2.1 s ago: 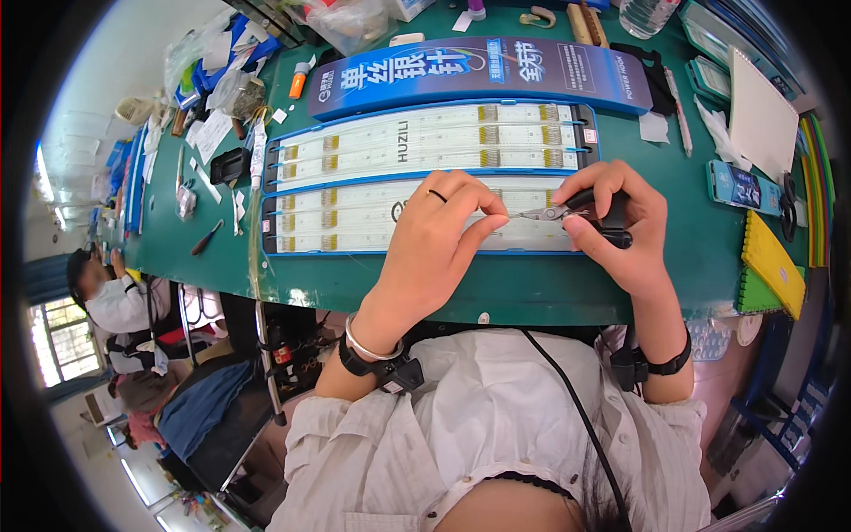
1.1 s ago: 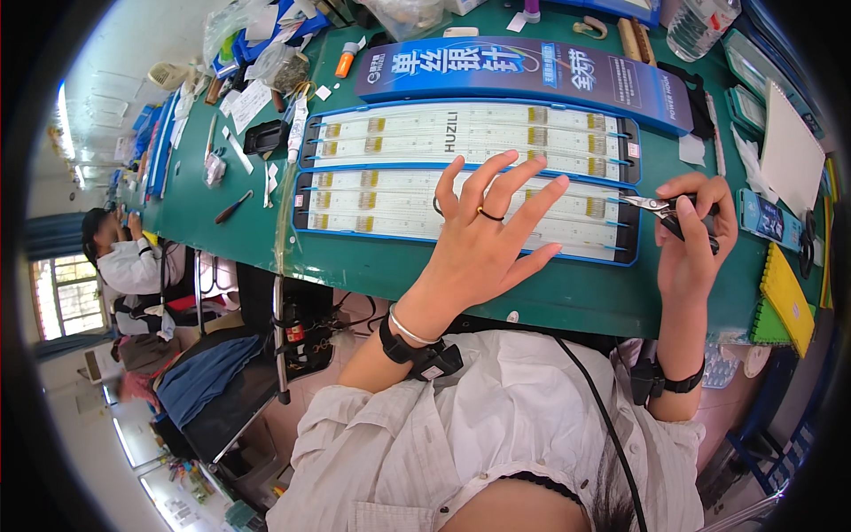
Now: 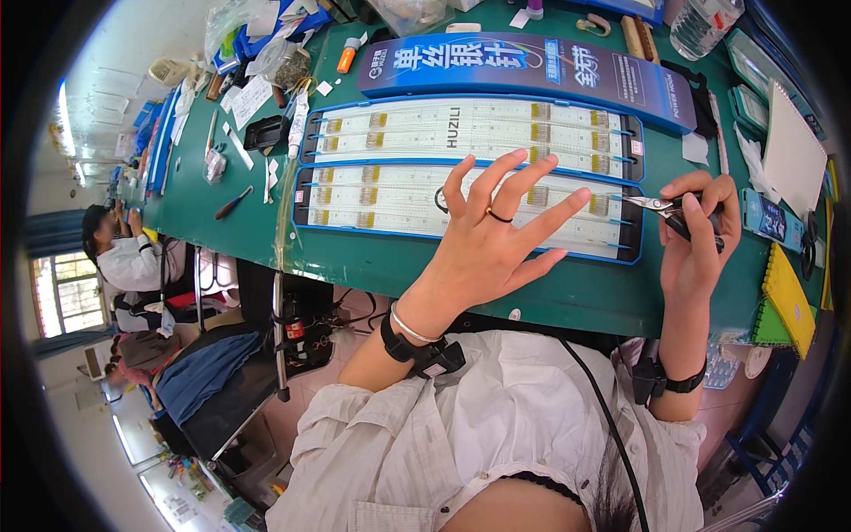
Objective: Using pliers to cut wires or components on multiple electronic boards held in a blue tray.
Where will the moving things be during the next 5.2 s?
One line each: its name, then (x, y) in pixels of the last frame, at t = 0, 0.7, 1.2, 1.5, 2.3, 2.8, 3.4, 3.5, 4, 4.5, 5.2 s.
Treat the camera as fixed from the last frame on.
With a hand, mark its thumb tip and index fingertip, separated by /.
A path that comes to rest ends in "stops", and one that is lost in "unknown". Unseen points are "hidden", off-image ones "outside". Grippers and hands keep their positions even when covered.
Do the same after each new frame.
black-handled pliers: (677, 213) (659, 220) (651, 252) (650, 256) (649, 258) (648, 256) (648, 258) (645, 257) (647, 256) (645, 255) (652, 245)
fishing line with yellow-wrapped hooks: (613, 198) (607, 202) (594, 251) (592, 266) (596, 268) (592, 266) (591, 264) (588, 264) (592, 254) stops
left hand: (552, 253)/(584, 199) (550, 258)/(577, 209) (541, 274)/(574, 248) (541, 268)/(573, 256) (544, 269)/(574, 259) (544, 270)/(571, 255) (546, 267)/(568, 253) (547, 269)/(566, 251) (545, 273)/(561, 255) (548, 273)/(560, 251) (541, 274)/(523, 258)
right hand: (690, 195)/(703, 210) (665, 202)/(684, 218) (647, 246)/(675, 252) (642, 260)/(673, 261) (644, 263)/(675, 264) (638, 264)/(671, 260) (639, 269)/(672, 263) (637, 269)/(670, 261) (639, 266)/(670, 260) (637, 266)/(669, 262) (652, 252)/(677, 241)

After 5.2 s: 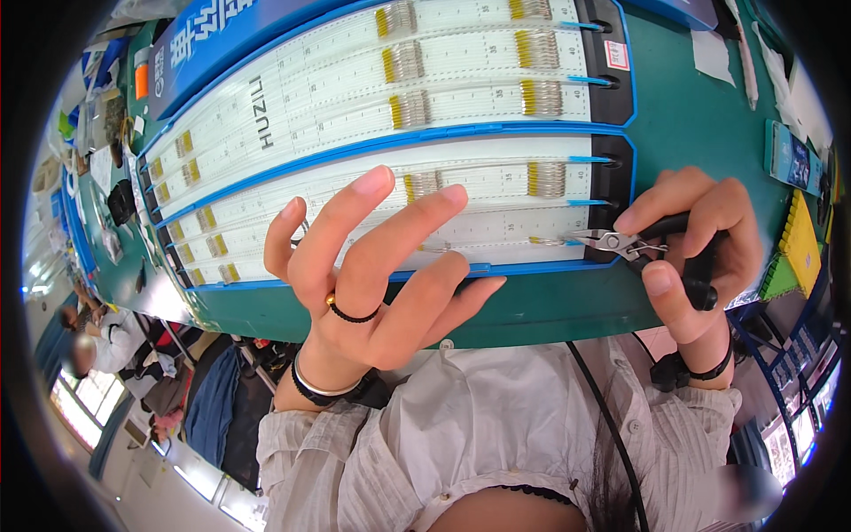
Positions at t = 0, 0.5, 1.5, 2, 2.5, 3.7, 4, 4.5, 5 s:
black-handled pliers: (648, 249) (649, 253) (643, 255) (643, 256) (643, 256) (661, 287) (667, 292) (666, 272) (673, 263)
left hand: (471, 274)/(432, 280) (466, 273)/(436, 275) (469, 279)/(455, 262) (468, 274)/(455, 254) (465, 271)/(455, 235) (361, 300)/(319, 240) (354, 304)/(316, 252) (354, 305)/(327, 256) (267, 298)/(239, 258)

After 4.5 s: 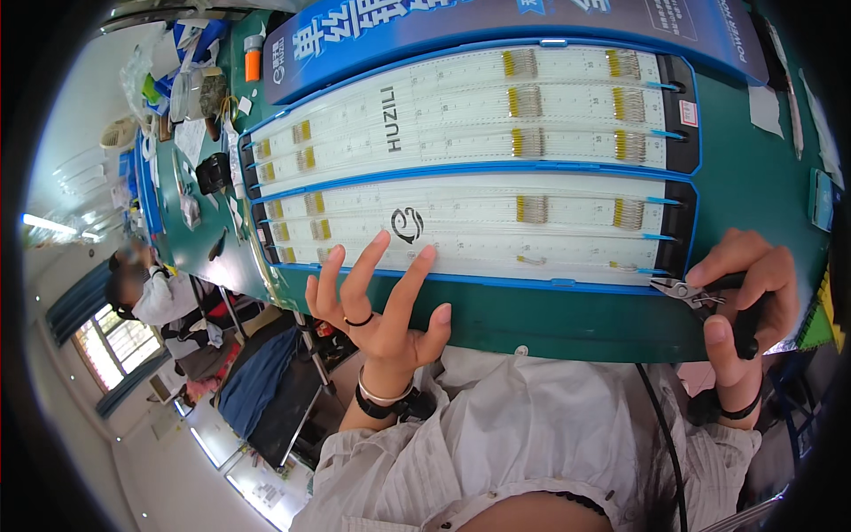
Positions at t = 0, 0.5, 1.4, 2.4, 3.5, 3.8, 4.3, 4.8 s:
black-handled pliers: (713, 301) (719, 294) (715, 291) (696, 283) (693, 289) (689, 289) (743, 306) hidden
left hand: (445, 303)/(427, 256) (363, 284)/(339, 244) (373, 298)/(348, 250) (566, 317)/(600, 264) (552, 304)/(576, 265) (542, 293)/(574, 266) (520, 275)/(553, 253) (563, 269)/(567, 243)
right hand: (698, 326)/(739, 295) (712, 316)/(749, 285) (702, 302)/(741, 286) (686, 273)/(718, 291) (685, 288)/(717, 305) (680, 291)/(716, 305) (724, 303)/(751, 300) unknown

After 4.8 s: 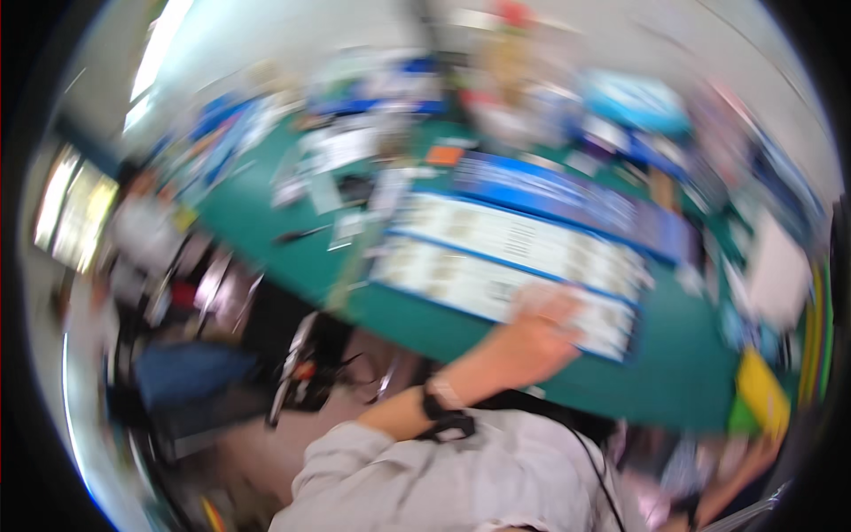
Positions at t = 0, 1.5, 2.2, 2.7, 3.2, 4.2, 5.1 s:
black-handled pliers: hidden hidden hidden (769, 342) (537, 384) (539, 372) (549, 376)
fishing line with yellow-wrapped hooks: hidden hidden hidden (631, 352) (418, 337) (424, 335) (430, 347)
left hand: (569, 354)/(577, 337) (575, 345)/(577, 326) (569, 434)/(622, 326) (509, 353)/(504, 377) (360, 260)/(357, 264) (369, 268)/(355, 261) (382, 272)/(371, 268)
right hand: (768, 420)/(781, 406) (759, 320)/(764, 308) unknown

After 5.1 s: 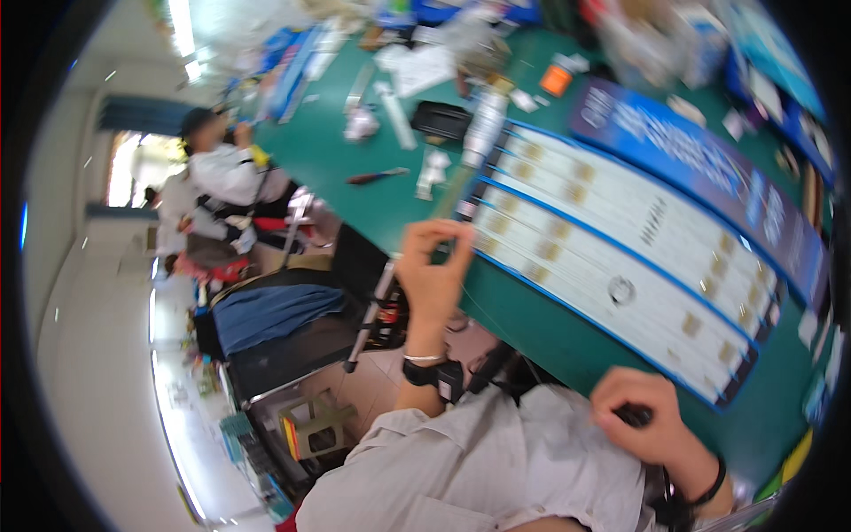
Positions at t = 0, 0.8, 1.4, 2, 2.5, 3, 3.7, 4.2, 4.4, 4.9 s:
black-handled pliers: (633, 414) (765, 390) (793, 392) (734, 384) (725, 377) (723, 375) (723, 381) (715, 384) (712, 390) (708, 388)
fishing line with yellow-wrapped hooks: (512, 346) hidden hidden (693, 345) (690, 340) (690, 342) (689, 345) (684, 353) (679, 358) (676, 356)
left hand: (470, 232)/(455, 229) (672, 337)/(676, 312) (694, 334)/(709, 306) (666, 338)/(678, 319) (665, 330)/(671, 312) (662, 330)/(668, 313) (664, 337)/(661, 325) (665, 344)/(661, 334) (650, 355)/(652, 346) (630, 373)/(664, 352)
right hand: (595, 420)/(599, 417) (753, 351)/(761, 333) (791, 378)/(792, 364) (708, 398)/(754, 376) (693, 401)/(737, 386) (694, 398)/(734, 386) (708, 393)/(739, 392) (697, 393)/(728, 395) (698, 400)/(724, 403) (703, 394)/(723, 402)

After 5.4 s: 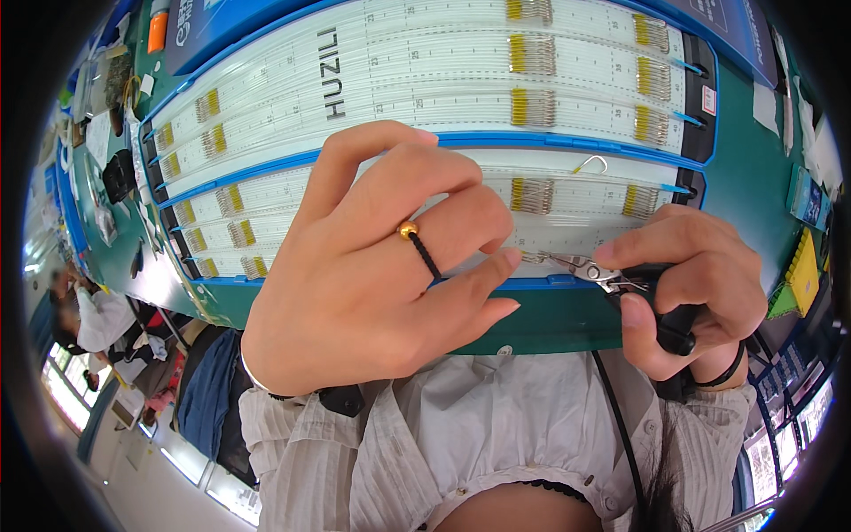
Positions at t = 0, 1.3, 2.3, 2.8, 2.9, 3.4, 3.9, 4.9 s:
left hand: (461, 309)/(495, 263) (458, 288)/(501, 262) (466, 281)/(477, 265) (467, 281)/(493, 260) (463, 283)/(495, 263) (456, 293)/(497, 265) (451, 291)/(485, 265) (455, 260)/(468, 266)

